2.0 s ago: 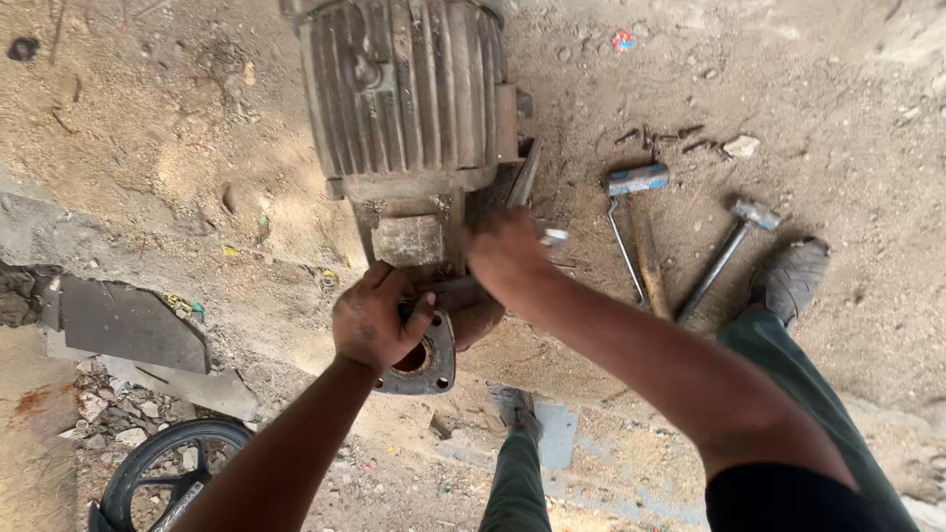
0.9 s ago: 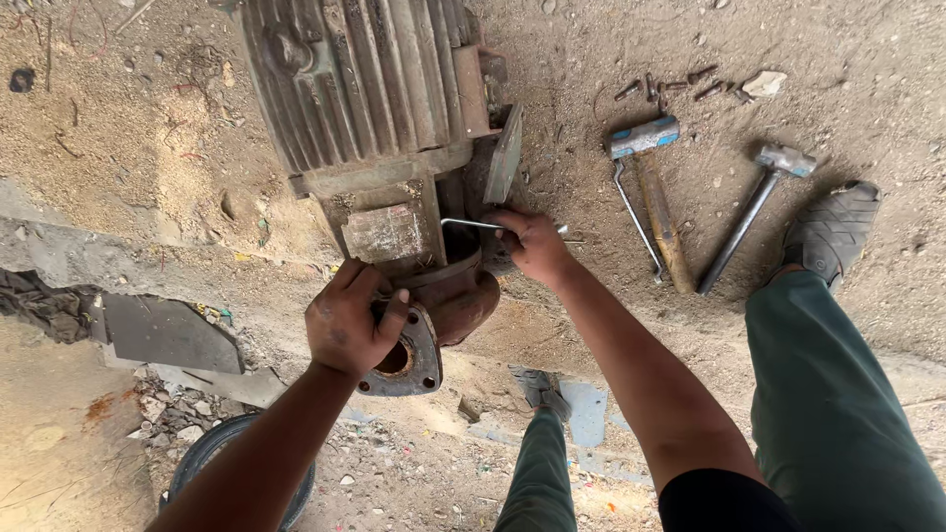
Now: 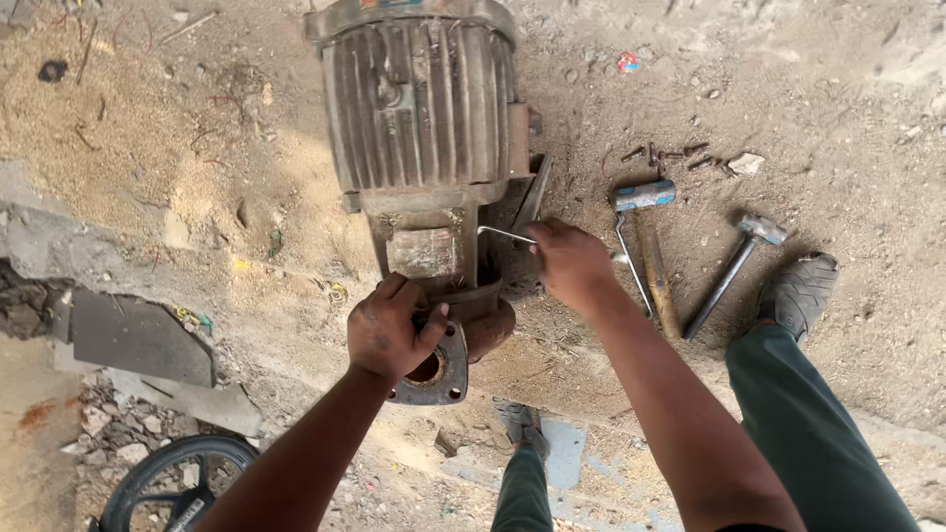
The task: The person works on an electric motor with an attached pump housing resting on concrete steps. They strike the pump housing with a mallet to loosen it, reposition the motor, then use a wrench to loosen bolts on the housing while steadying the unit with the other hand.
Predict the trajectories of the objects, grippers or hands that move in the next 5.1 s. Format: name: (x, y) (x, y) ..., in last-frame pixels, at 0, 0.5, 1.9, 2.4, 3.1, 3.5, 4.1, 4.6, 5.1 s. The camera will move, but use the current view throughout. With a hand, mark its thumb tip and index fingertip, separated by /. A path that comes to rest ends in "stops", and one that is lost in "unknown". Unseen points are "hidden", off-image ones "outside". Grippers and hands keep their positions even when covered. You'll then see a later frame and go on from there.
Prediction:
silver offset ring wrench: (550, 245) (509, 262) (512, 252) (541, 263) (533, 250) (499, 268) (527, 256) (531, 249) (542, 254)
left hand: (441, 304)/(417, 310) (429, 308)/(410, 313) (446, 304)/(430, 292) (454, 302)/(431, 298) (442, 304)/(418, 308) stops
right hand: (532, 250)/(522, 231) (496, 260)/(494, 247) (503, 279)/(510, 271) (522, 266)/(508, 240) (533, 259)/(508, 241) (485, 283)/(492, 284) (528, 268)/(510, 248) (518, 265)/(501, 250) (532, 267)/(516, 239)

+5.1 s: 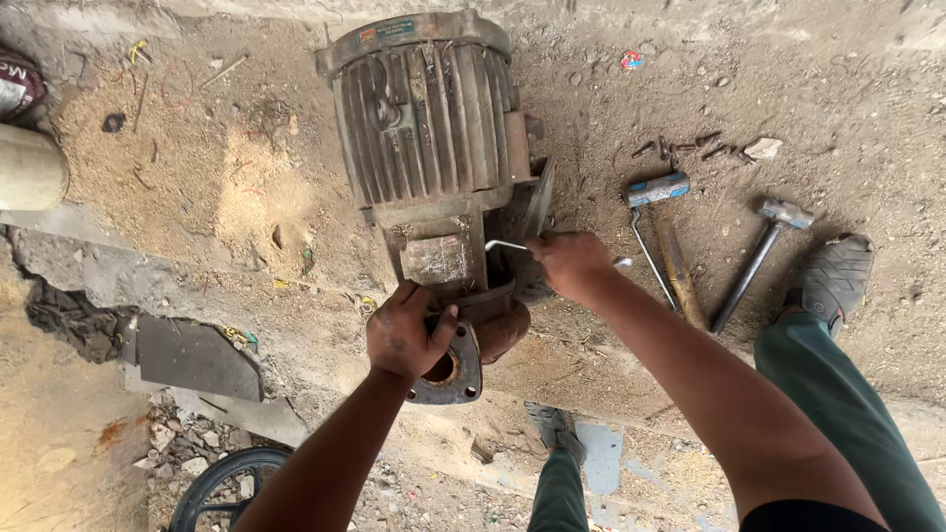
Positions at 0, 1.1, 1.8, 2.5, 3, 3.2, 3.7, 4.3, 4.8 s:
silver offset ring wrench: (557, 254) (543, 253) (534, 252) (537, 248) (557, 259) (542, 259) (536, 246) (540, 247) (536, 254)
right hand: (549, 267)/(531, 242) (527, 260)/(524, 265) (530, 256)/(513, 244) (521, 263)/(507, 249) (542, 264)/(528, 247) (538, 267)/(511, 246) (526, 262)/(504, 244) (525, 254)/(513, 244) (531, 263)/(507, 244)

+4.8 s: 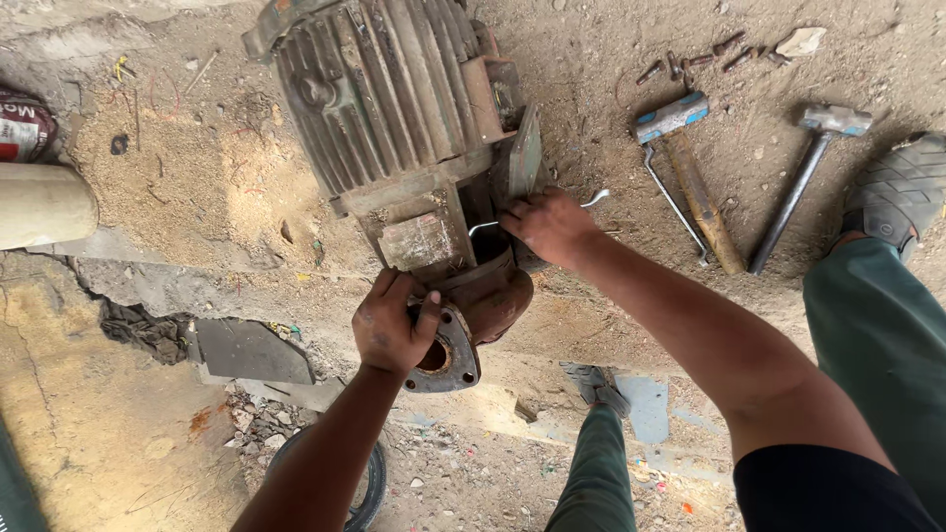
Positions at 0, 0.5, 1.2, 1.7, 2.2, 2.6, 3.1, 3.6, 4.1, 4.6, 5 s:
silver offset ring wrench: (538, 214) (529, 218) (534, 212) (540, 206) (536, 213) (539, 202) (559, 206) (549, 212) (526, 227) (520, 231) (522, 200)
left hand: (434, 292)/(421, 298) (436, 291)/(422, 298) (433, 291)/(418, 301) (434, 291)/(420, 297) (436, 290)/(421, 299) (440, 289)/(425, 295) (460, 276)/(442, 272) (452, 290)/(443, 275) (432, 305)/(416, 300) (426, 307)/(405, 311) (443, 298)/(426, 299)
right hand: (534, 226)/(505, 208) (509, 238)/(511, 229) (530, 225)/(504, 214) (525, 219)/(518, 219) (522, 230)/(497, 214) (529, 229)/(504, 212) (530, 215)/(527, 200) (531, 224)/(518, 195) (530, 229)/(498, 213) (524, 244)/(506, 238) (517, 224)/(520, 225)

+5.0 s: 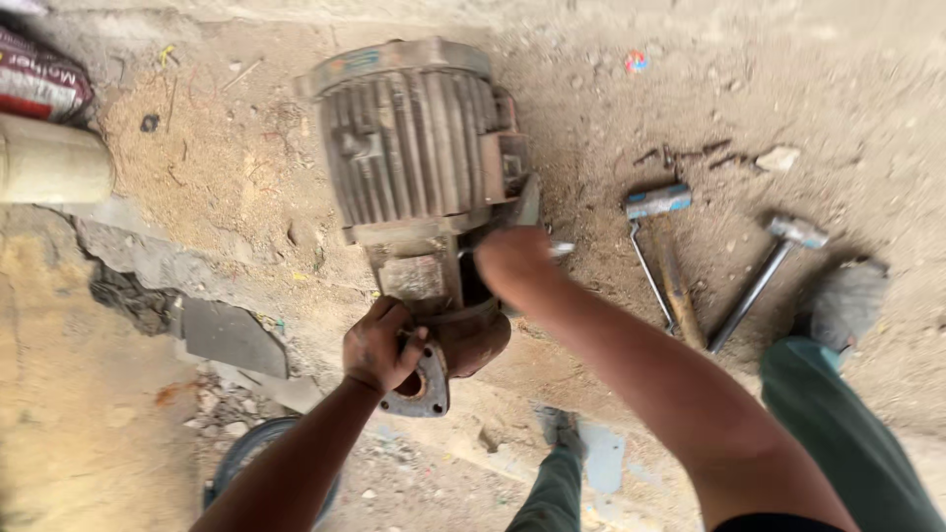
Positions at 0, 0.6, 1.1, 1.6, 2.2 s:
silver offset ring wrench: (514, 250) (531, 270) (490, 262) (516, 247) (515, 255)
right hand: (506, 270)/(509, 271) (534, 278)/(514, 258) (506, 276)/(505, 275) (514, 257)/(489, 238) (519, 266)/(487, 250)

